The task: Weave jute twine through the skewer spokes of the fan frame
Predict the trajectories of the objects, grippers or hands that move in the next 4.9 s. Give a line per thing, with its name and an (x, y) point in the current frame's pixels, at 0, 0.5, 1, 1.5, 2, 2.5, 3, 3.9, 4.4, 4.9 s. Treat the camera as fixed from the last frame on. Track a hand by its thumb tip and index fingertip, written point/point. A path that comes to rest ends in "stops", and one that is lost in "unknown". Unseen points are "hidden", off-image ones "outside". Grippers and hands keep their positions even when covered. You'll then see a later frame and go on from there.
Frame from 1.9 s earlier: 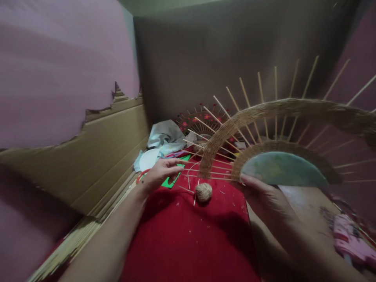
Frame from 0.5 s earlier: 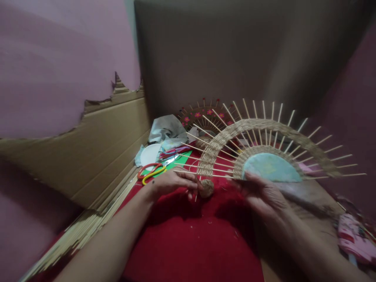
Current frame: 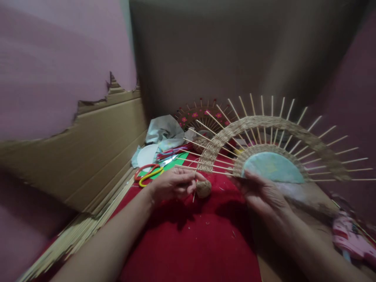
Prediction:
woven skewer fan frame: (268, 146) (266, 149) (269, 148) (264, 150) (261, 152) (250, 161) (249, 166) (255, 164) (258, 165) (258, 168)
jute twine strand: (194, 180) (196, 181) (191, 187) (196, 186) (197, 185) (196, 190) (198, 189) (201, 187) (186, 189) (189, 185)
left hand: (196, 175)/(204, 182) (200, 173)/(205, 184) (202, 178)/(200, 183) (199, 172)/(200, 179) (198, 175)/(198, 174) (197, 174)/(200, 178) (202, 174)/(202, 184) (203, 200)/(205, 205) (174, 183)/(179, 181) unknown
right hand: (243, 172)/(249, 164) (240, 173)/(245, 170) (240, 173)/(246, 170) (239, 173)/(243, 171) (236, 175)/(241, 172) (232, 172)/(236, 173) (212, 180)/(212, 175) (212, 179)/(213, 176) (213, 179)/(216, 177) (213, 183)/(211, 180)

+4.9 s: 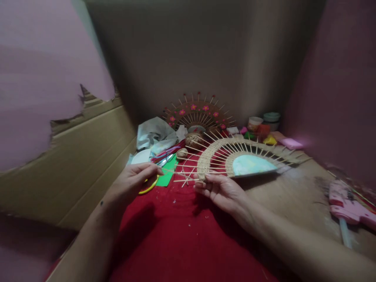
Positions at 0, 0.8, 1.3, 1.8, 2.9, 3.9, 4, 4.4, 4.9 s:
jute twine strand: (183, 184) (187, 176) (190, 179) (194, 180) (188, 187) (192, 179) (192, 180) (191, 181) (201, 184)
right hand: (205, 177)/(203, 175) (205, 178)/(204, 176) (205, 179)/(209, 179) (204, 187)/(205, 184) (204, 191)/(205, 189) (206, 194)/(208, 192) (206, 193)/(208, 192) (207, 194)/(207, 187) (210, 191)/(211, 192)

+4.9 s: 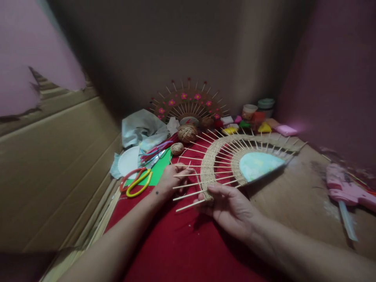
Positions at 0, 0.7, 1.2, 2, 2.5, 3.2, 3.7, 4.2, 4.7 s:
woven skewer fan frame: (247, 153) (245, 155) (246, 155) (237, 156) (237, 156) (238, 157) (237, 158) (237, 159) (234, 161)
jute twine strand: (198, 180) (191, 181) (189, 181) (194, 170) (196, 170) (193, 171) (193, 171) (188, 169) (187, 173)
left hand: (195, 169)/(191, 173) (179, 175)/(178, 172) (179, 162)/(178, 164) (200, 159)/(198, 162) (198, 159)/(193, 160) (189, 162)/(187, 163) (187, 160)/(183, 163) (178, 157)/(176, 158) (182, 156)/(181, 159)
right hand: (209, 188)/(211, 190) (207, 189)/(207, 189) (206, 190)/(207, 191) (204, 196)/(199, 196) (206, 195)/(201, 175) (208, 201)/(205, 184) (208, 203)/(202, 182) (208, 204)/(202, 184) (208, 209)/(199, 185)

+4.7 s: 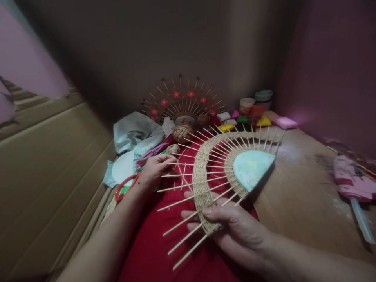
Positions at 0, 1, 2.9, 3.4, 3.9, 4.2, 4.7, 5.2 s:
woven skewer fan frame: (231, 162) (218, 165) (204, 169) (204, 168) (207, 167) (211, 162) (220, 156) (227, 151)
jute twine strand: (184, 177) (180, 172) hidden hidden hidden (158, 156) (172, 156) (164, 148)
right hand: (206, 219)/(195, 190) (202, 234)/(185, 210) (204, 261)/(175, 236) (204, 260)/(175, 236) (202, 253)/(175, 231) (201, 250)/(178, 228) (198, 254)/(182, 225) (194, 264)/(177, 238)

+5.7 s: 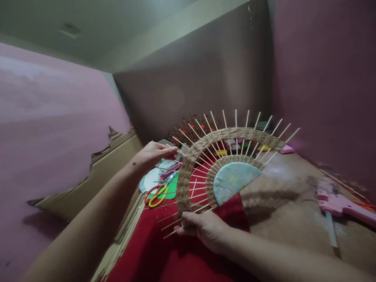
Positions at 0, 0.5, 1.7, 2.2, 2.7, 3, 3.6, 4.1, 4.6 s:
woven skewer fan frame: (223, 159) (219, 163) (194, 177) (194, 177) (197, 176) (203, 175) stops
jute twine strand: (182, 154) (180, 150) (172, 162) (175, 162) (189, 161) (191, 158) (191, 151) (184, 143) (181, 144)
left hand: (179, 149)/(178, 155) (178, 141)/(177, 146) (169, 159)/(173, 165) (170, 158)/(174, 164) (169, 160)/(160, 146) (181, 166)/(181, 154) (190, 158)/(193, 155) (188, 161)/(192, 161) (188, 162)/(190, 163)
right hand: (182, 214)/(180, 213) (175, 211)/(174, 212) (179, 160)/(172, 165) (181, 164)/(183, 164) (200, 162)/(203, 167) (200, 160)/(202, 164) (197, 147)/(198, 150) (181, 133)/(192, 131) (174, 132)/(182, 130)

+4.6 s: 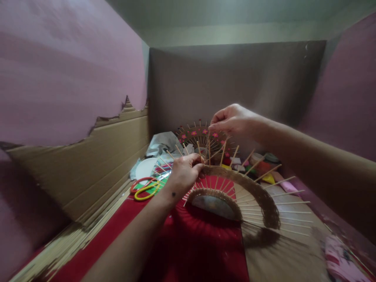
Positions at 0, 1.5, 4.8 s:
jute twine strand: (207, 145) (225, 163) hidden
left hand: (204, 166)/(206, 169) (205, 165)/(204, 151) (209, 169)/(214, 158)
right hand: (206, 129)/(213, 131) (243, 165)/(240, 164) unknown

